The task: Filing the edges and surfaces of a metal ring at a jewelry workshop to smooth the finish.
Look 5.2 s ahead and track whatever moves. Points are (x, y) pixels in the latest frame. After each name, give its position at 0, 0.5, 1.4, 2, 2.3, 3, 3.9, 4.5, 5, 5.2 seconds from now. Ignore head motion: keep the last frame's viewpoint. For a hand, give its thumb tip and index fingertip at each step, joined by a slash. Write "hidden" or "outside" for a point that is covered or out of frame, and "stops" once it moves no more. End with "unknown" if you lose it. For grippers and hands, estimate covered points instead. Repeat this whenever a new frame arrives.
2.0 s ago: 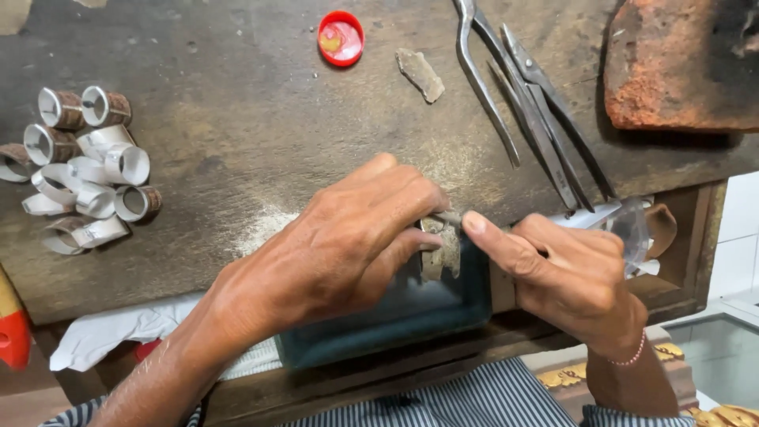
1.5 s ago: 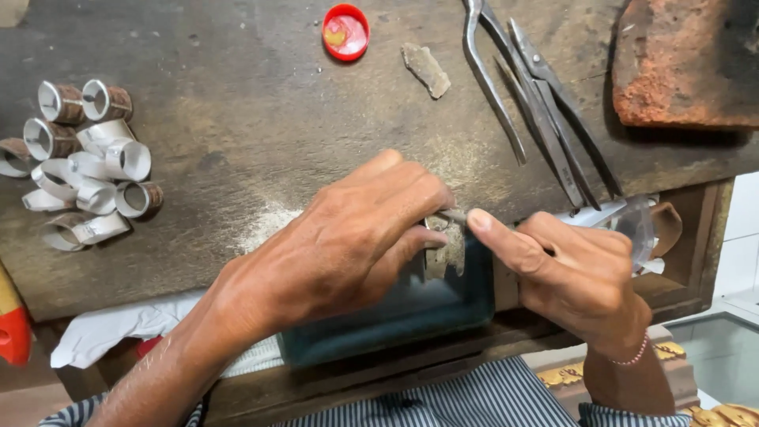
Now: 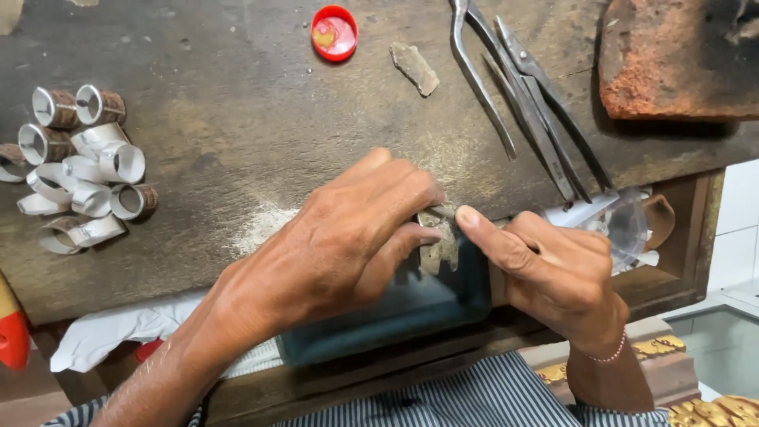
small metal hand file: (449, 212) (453, 221) (454, 216) (452, 216) (452, 215) (462, 230) (460, 227) (457, 220) (459, 228) (462, 232)
right hand: (486, 238)/(468, 213) (502, 235)/(473, 220) (489, 234)/(471, 218) (482, 237)/(469, 218) (486, 237)/(469, 218) (522, 250)/(482, 237) (499, 247)/(477, 229) (500, 241)/(476, 223) (506, 245)/(475, 228) (508, 255)/(479, 236)

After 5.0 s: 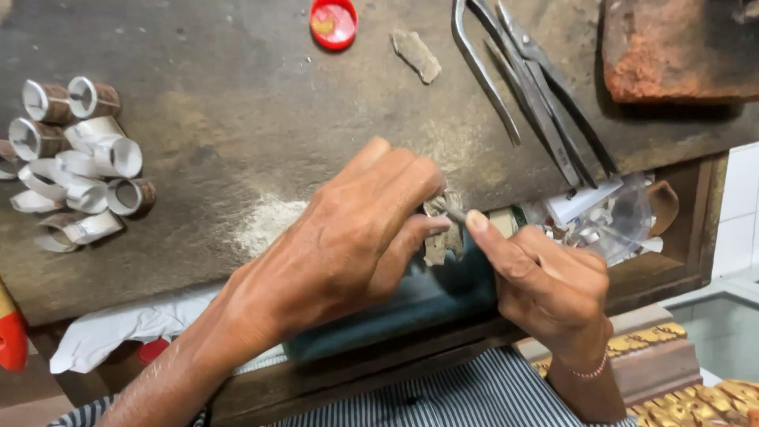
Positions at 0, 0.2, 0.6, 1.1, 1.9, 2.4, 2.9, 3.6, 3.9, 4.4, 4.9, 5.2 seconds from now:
small metal hand file: (460, 217) (463, 222) (453, 208) (456, 209) (531, 214) (462, 217) (461, 213) (462, 211) (465, 213) (457, 204) stops
right hand: (508, 234)/(476, 217) (510, 244)/(481, 225) (490, 237)/(473, 212) (491, 238)/(475, 213) (543, 248)/(551, 225) (508, 239)/(480, 219) (514, 229)/(480, 214) (516, 227)/(481, 213) (529, 223)/(485, 212) (481, 231)/(476, 201) (492, 223)/(473, 207) (491, 222)/(469, 208)

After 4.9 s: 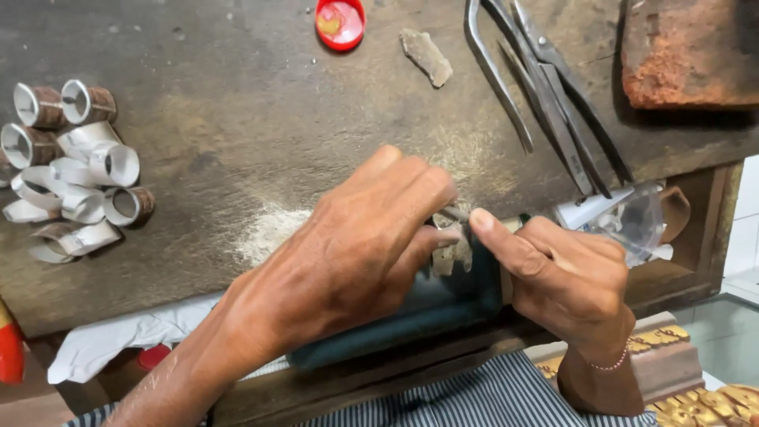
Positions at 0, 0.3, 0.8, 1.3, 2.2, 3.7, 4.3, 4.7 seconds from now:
silver metal ring: (441, 218) (439, 218) (446, 219) (446, 225) (467, 234) (441, 191) (435, 202) (446, 204)
small metal hand file: (463, 216) (459, 214) (467, 217) (498, 198) (478, 201) (472, 196) stops
left hand: (441, 231)/(423, 228) (439, 232)/(419, 228) (446, 228)/(428, 231) (453, 243)/(441, 228) (470, 262)/(470, 216) (442, 228)/(447, 168) (432, 219)/(444, 174) (443, 237)/(440, 206)
right hand: (498, 233)/(479, 217) (497, 232)/(475, 218) (502, 233)/(483, 221) (507, 226)/(518, 192) (489, 226)/(505, 189) stops

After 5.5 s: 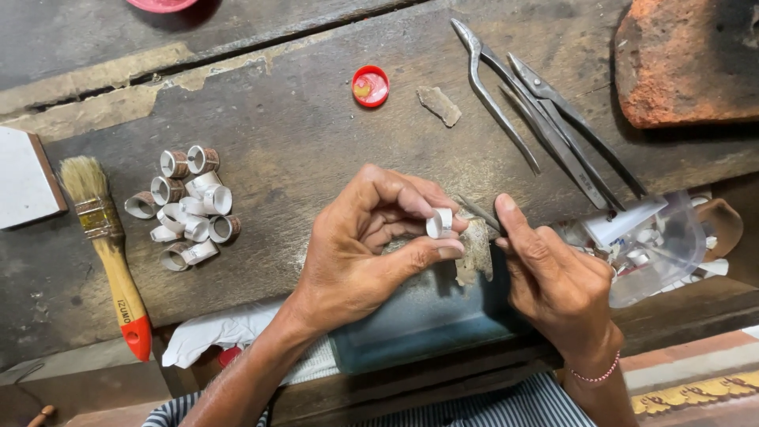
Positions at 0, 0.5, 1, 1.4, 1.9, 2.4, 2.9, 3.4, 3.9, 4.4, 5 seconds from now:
silver metal ring: (439, 223) (438, 224) (441, 219) (441, 220) (441, 220) (447, 216) (449, 214) (449, 216) (450, 221) (455, 225) (458, 230)
left hand: (457, 255)/(423, 221) (454, 247)/(447, 211) (457, 231)/(455, 199) (455, 232)/(454, 201) (458, 235)/(453, 204) (466, 244)/(456, 199) (460, 240)/(461, 195) (459, 232)/(462, 192) (460, 234)/(465, 199) (464, 235)/(468, 204) (469, 243)/(474, 210)

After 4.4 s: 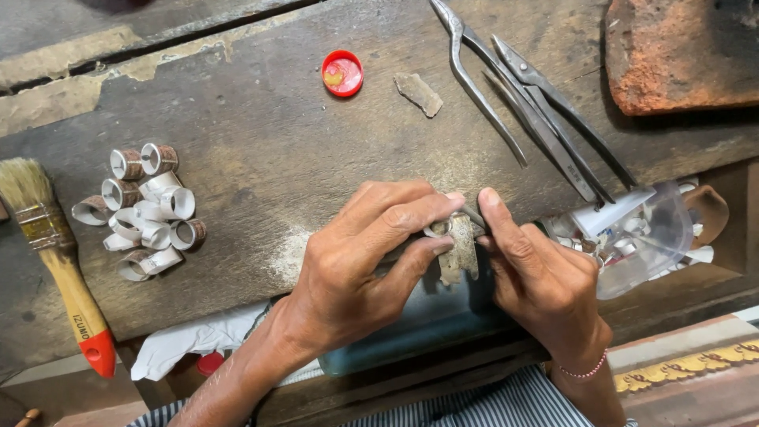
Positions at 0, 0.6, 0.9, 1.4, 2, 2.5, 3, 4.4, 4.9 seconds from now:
small metal hand file: (473, 215) (476, 218) (475, 217) (479, 225) (461, 222) (458, 231) (480, 240) (463, 235) (470, 240)
left hand: (446, 236)/(450, 203) (452, 244)/(456, 209) (455, 244)/(454, 208) (448, 245)/(442, 182) (448, 247)/(447, 191) (446, 245)/(448, 195) (450, 247)/(449, 215) (448, 241)/(452, 222) (443, 245)/(451, 223)
right hand: (486, 234)/(492, 196) (482, 235)/(488, 197) (485, 239)/(491, 198) (509, 261)/(505, 234) (495, 257)/(478, 229) (498, 260)/(474, 235) (510, 252)/(499, 228) (526, 261)/(487, 240) (532, 264)/(493, 245)

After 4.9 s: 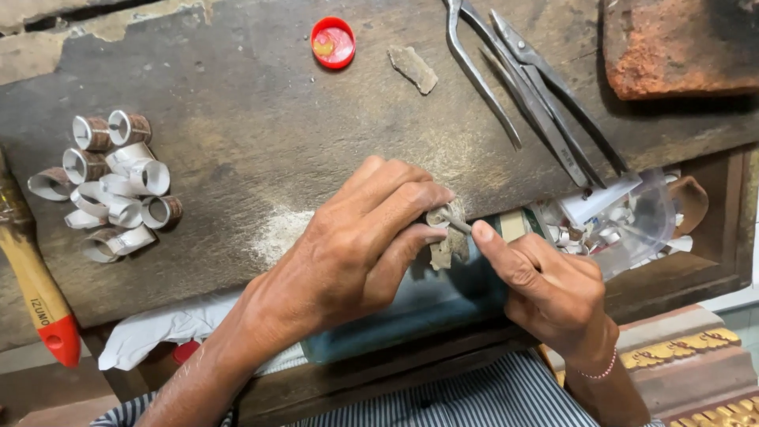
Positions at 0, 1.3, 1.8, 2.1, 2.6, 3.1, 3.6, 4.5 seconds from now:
small metal hand file: (461, 225) (459, 225) (467, 226) (466, 222) (466, 220) (457, 207) (464, 213) (456, 212)
left hand: (437, 224)/(446, 202) (439, 214)/(438, 197) (440, 217)/(432, 202) stops
right hand: (522, 250)/(485, 230) (523, 246)/(482, 228) (534, 241)/(489, 231) (557, 242)/(490, 227) (553, 236)/(489, 222) (519, 227)/(477, 206) (547, 223)/(491, 211) (535, 208)/(479, 207)

